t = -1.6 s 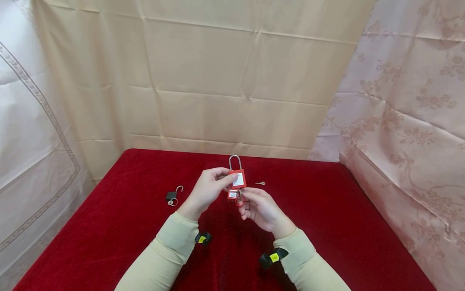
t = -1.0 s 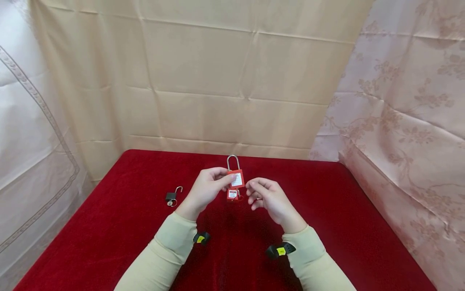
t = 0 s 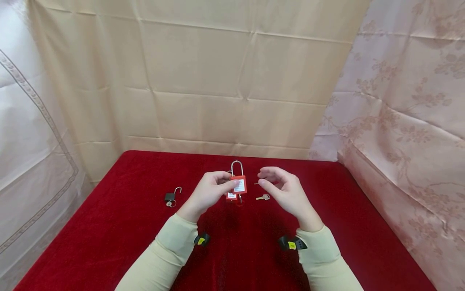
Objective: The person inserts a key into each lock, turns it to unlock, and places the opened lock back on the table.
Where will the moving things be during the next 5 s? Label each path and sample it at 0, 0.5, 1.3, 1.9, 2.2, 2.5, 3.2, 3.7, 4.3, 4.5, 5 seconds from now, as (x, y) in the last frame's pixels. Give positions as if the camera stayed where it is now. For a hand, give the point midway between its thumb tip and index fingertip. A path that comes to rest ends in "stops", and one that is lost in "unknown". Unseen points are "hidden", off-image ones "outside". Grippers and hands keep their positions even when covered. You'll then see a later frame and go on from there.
red padlock with key and ring: (239, 184) (242, 188) (248, 198) (251, 202) (251, 202) (252, 203) (255, 207) stops
left hand: (238, 181) (242, 186) (248, 195) (251, 199) (251, 199) (252, 200) (255, 204) stops

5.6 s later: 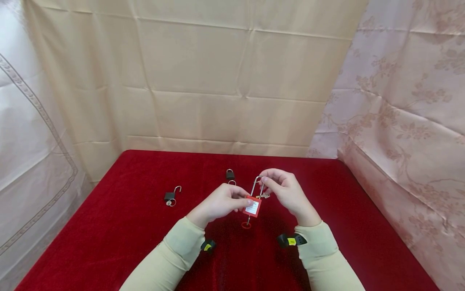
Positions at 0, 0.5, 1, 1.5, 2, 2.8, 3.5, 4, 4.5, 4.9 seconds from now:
red padlock with key and ring: (252, 206) (253, 206) (251, 205) (249, 202) (248, 199) (248, 199) (245, 195) (238, 191) (231, 188) (225, 188)
left hand: (253, 203) (254, 203) (252, 200) (250, 198) (247, 195) (248, 195) (244, 191) (238, 187) (231, 184) (225, 184)
right hand: (261, 179) (261, 179) (262, 178) (263, 176) (266, 175) (263, 177) (264, 175) (263, 175) (256, 176) (249, 180)

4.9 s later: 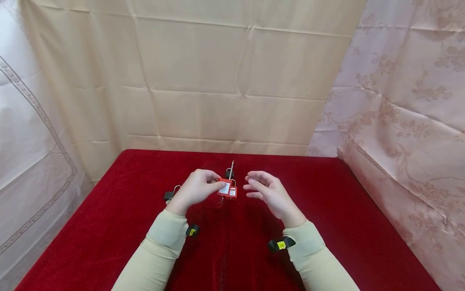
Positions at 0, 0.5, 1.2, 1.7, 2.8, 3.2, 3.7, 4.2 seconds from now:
red padlock with key and ring: (225, 188) (214, 189) (204, 193) (200, 196) (191, 196) stops
left hand: (224, 184) (215, 185) (203, 193) (198, 195) (188, 195) (185, 194) (188, 179) (195, 169)
right hand: (248, 179) (237, 185) (221, 191) (215, 196) (210, 201) (210, 201) (218, 192) (240, 180)

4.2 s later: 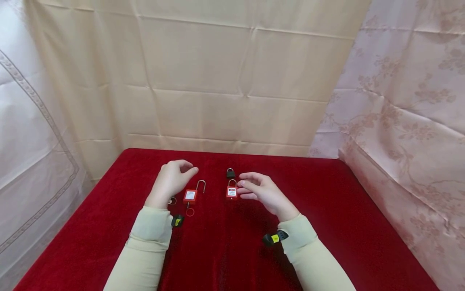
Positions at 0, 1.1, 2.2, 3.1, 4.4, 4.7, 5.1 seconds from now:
left hand: (196, 168) (204, 165) (214, 173) (218, 182) (222, 191) stops
right hand: (241, 181) (267, 170) (273, 178) (270, 189) (267, 195) stops

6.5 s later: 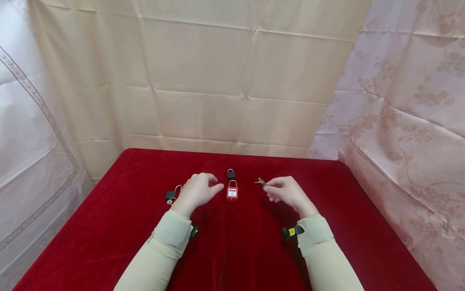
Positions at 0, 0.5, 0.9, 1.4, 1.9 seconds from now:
large silver key: (262, 183) (267, 175) (271, 172) stops
left hand: (220, 185) (220, 178) (218, 174) (218, 175) (223, 177)
right hand: (265, 190) (269, 182) (271, 180) stops

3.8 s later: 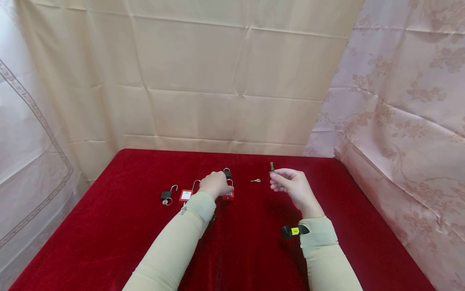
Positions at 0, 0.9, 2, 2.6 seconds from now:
red padlock with printed label: (229, 194) (233, 194) (236, 191) (240, 177)
left hand: (230, 187) (233, 189) (236, 187) (238, 177)

